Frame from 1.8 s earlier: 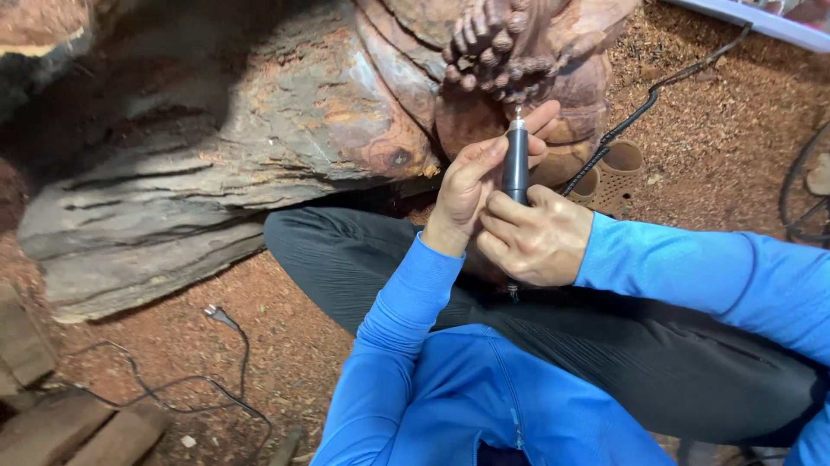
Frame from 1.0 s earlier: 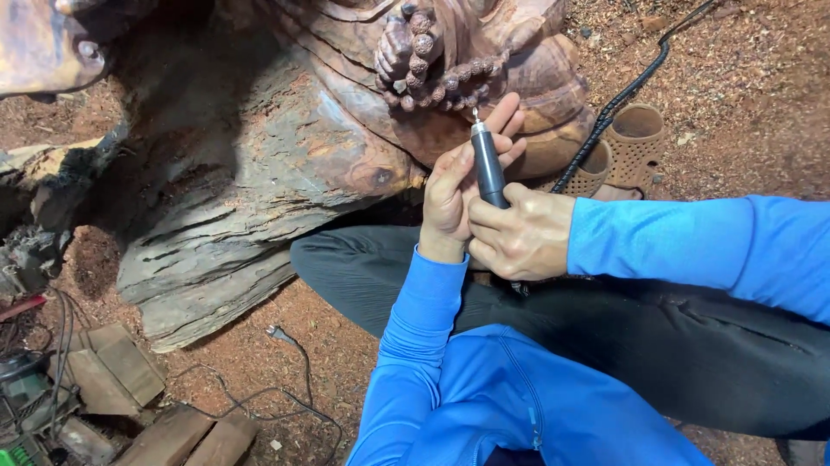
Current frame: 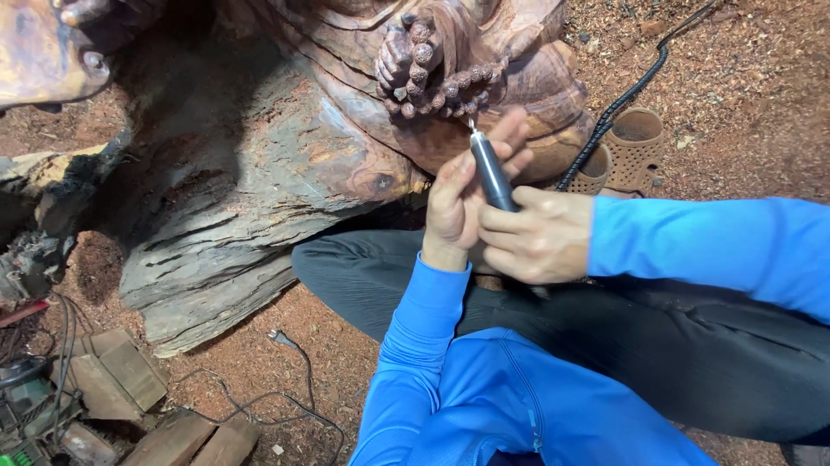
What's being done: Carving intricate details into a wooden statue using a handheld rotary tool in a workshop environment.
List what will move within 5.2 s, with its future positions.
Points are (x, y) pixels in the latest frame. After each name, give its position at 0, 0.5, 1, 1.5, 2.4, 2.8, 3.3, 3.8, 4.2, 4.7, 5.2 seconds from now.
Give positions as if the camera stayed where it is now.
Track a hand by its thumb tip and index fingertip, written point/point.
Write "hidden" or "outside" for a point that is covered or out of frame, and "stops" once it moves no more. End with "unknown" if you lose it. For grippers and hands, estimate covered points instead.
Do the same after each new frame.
black handheld rotary carving tool: (497, 188) (571, 167) (574, 144) (575, 145) (582, 147) (599, 123) (599, 112) (600, 112) (596, 113) (611, 107) (598, 85)
left hand: (473, 158)/(511, 149) (523, 147)/(544, 123) (521, 128)/(542, 109) (521, 128)/(543, 111) (524, 130)/(543, 108) (524, 124)/(545, 99) (523, 114)/(547, 92) (523, 114)/(548, 90) (523, 116)/(548, 92) (526, 112)/(542, 99) (524, 95)/(546, 58)
right hand: (500, 254)/(500, 246) (582, 208)/(562, 186) (588, 181)/(566, 164) (594, 181)/(570, 165) (602, 186)/(579, 166) (633, 160)/(606, 124) (631, 146)/(605, 109) (629, 147)/(603, 111) (624, 149)/(596, 113) (638, 151)/(614, 108) (610, 128)/(577, 88)

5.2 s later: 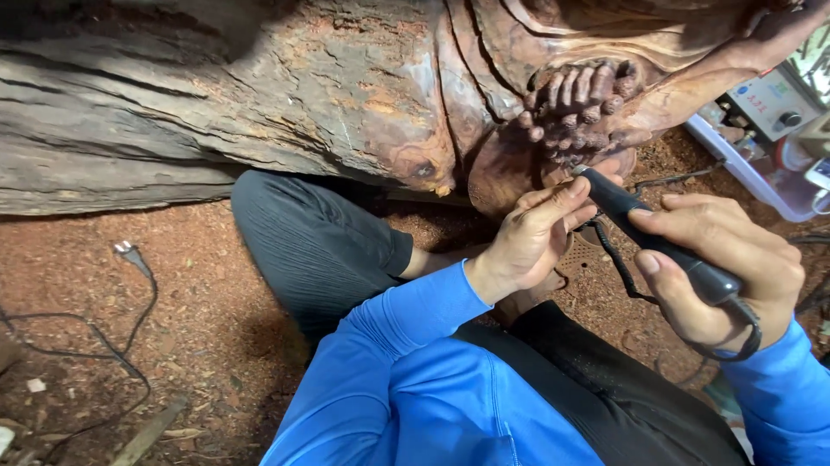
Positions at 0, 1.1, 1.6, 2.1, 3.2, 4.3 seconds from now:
black handheld rotary carving tool: (648, 228) (671, 210) (671, 179) (693, 188) (664, 202) (671, 214)
left hand: (580, 187)/(608, 172) (582, 182)/(611, 186) (619, 181)/(648, 164) (616, 174)/(628, 163) (579, 176)/(599, 186) (584, 179)/(612, 172)
right hand: (644, 268)/(642, 222) (672, 236)/(665, 190) unknown

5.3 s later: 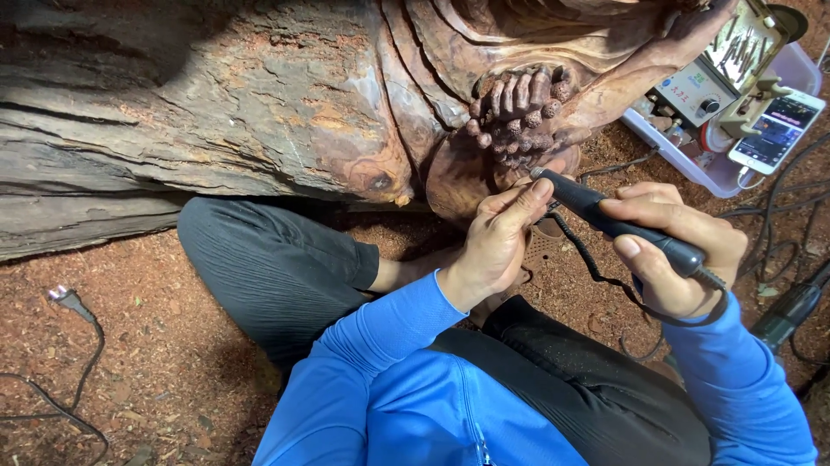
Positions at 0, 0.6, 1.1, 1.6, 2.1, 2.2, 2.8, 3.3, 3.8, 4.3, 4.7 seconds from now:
black handheld rotary carving tool: (619, 220) (609, 224) (611, 220) (559, 251) (552, 249) (553, 249) (541, 249) (538, 248) (542, 246) (542, 248) (547, 256)
left hand: (541, 190)/(564, 181) (541, 190)/(567, 187) (541, 188)/(562, 180) (526, 200)/(557, 207) (522, 196)/(550, 197) (520, 198)/(553, 191) (518, 200)/(547, 204) (516, 193)/(545, 200) (521, 191)/(549, 198) (522, 194)/(550, 198) (525, 196)/(559, 202)
right hand: (624, 247)/(616, 206) (616, 253)/(611, 215) (619, 248)/(614, 208) (551, 283)/(546, 250) (543, 277)/(537, 244) (541, 281)/(535, 244) (526, 279)/(523, 243) (523, 277)/(518, 247) (529, 275)/(522, 244) (530, 274)/(526, 247) (536, 277)/(527, 254)

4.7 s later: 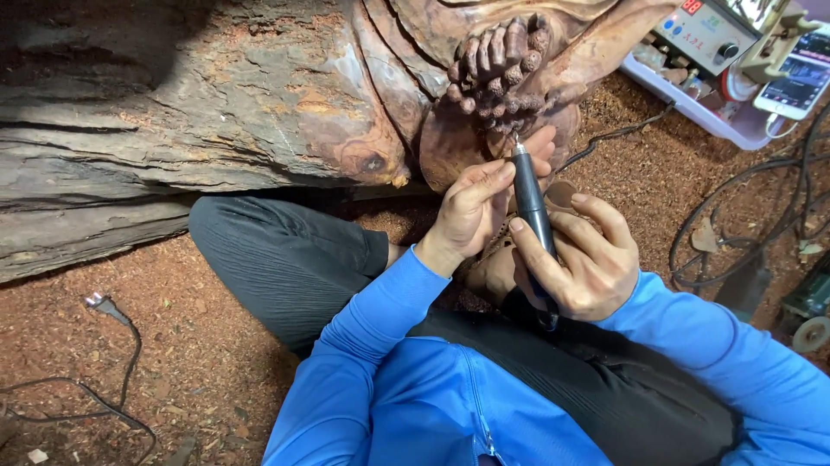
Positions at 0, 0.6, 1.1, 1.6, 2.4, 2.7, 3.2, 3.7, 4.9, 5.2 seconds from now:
black handheld rotary carving tool: (534, 223) (534, 226) (606, 195) (596, 201) (557, 200) (562, 199) (578, 202) (580, 204) (594, 193) (595, 187)
left hand: (510, 165)/(545, 168) (513, 169)/(547, 173) (533, 172)/(547, 161) (532, 173)/(545, 148) (509, 163)/(548, 149) (512, 163)/(545, 153) (514, 175)/(514, 170) (517, 175)/(540, 160) (527, 171)/(545, 153) (524, 169)/(541, 164)
right hand: (522, 243)/(511, 221) (526, 251)/(513, 226) (607, 224)/(600, 185) (595, 228)/(595, 188) (559, 232)/(553, 190) (564, 230)/(557, 188) (569, 229)/(564, 189) (577, 236)/(569, 198) (598, 217)/(588, 174) (594, 214)/(584, 170)

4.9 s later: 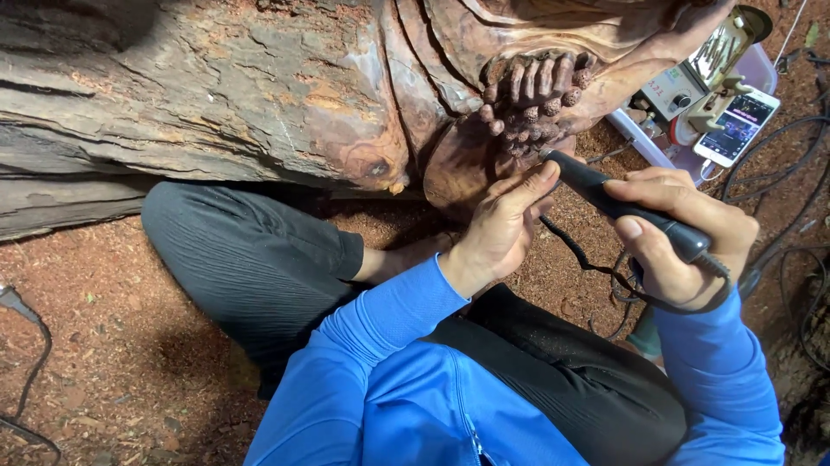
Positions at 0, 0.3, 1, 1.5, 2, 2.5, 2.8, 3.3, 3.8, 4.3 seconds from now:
black handheld rotary carving tool: (620, 205) (621, 198) (628, 197) (635, 196) (646, 201) (641, 186) (651, 185) (645, 190) stops
left hand: (551, 174)/(567, 157) (546, 172)/(561, 168) (551, 174)/(560, 177) (555, 172)/(564, 184) (559, 179)/(560, 197) (557, 173)/(564, 188) (562, 174)/(573, 180) (557, 176)/(568, 180) (564, 176)/(569, 183) (562, 176)/(570, 187)
right hand: (627, 230)/(619, 185) (624, 227)/(616, 180) (633, 216)/(625, 174) (635, 212)/(633, 173) (656, 222)/(644, 177) (657, 196)/(642, 161) (661, 197)/(648, 162) (658, 199)/(643, 162) (659, 200)/(649, 164) (657, 207)/(647, 166)

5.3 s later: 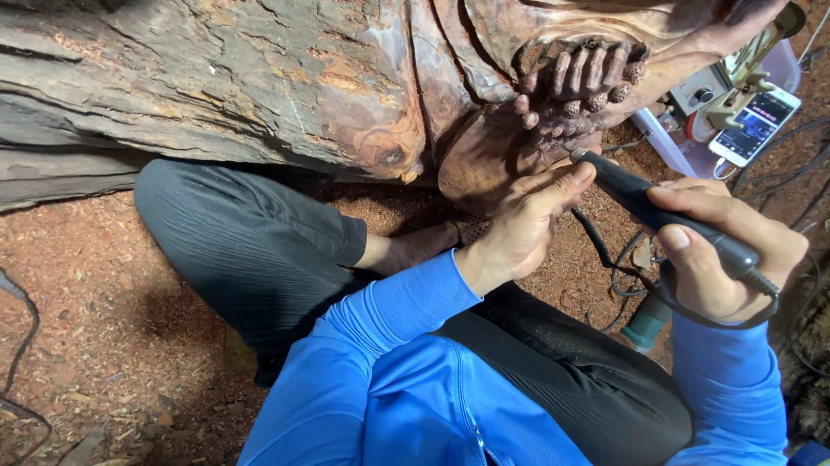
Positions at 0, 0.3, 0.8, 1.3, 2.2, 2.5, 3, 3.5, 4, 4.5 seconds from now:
black handheld rotary carving tool: (661, 211) (652, 211) (648, 205) (635, 223) (620, 231) (617, 230) (619, 231) (623, 223) (603, 220) (596, 223)
left hand: (582, 181)/(595, 173) (580, 177)/(597, 170) (575, 169)/(593, 168) (575, 170)/(602, 170) (570, 171)/(593, 168) (565, 172)/(588, 168) (568, 173)/(592, 169) (580, 178)/(601, 166) (575, 170)/(582, 161) (565, 176)/(568, 168)
right hand: (667, 235)/(665, 191) (658, 242)/(660, 198) (652, 235)/(651, 195) (630, 261)/(635, 222) (624, 269)/(618, 234) (623, 267)/(617, 232) (622, 269)/(617, 235) (618, 258)/(626, 224) (599, 253)/(614, 220) (598, 256)/(610, 223)

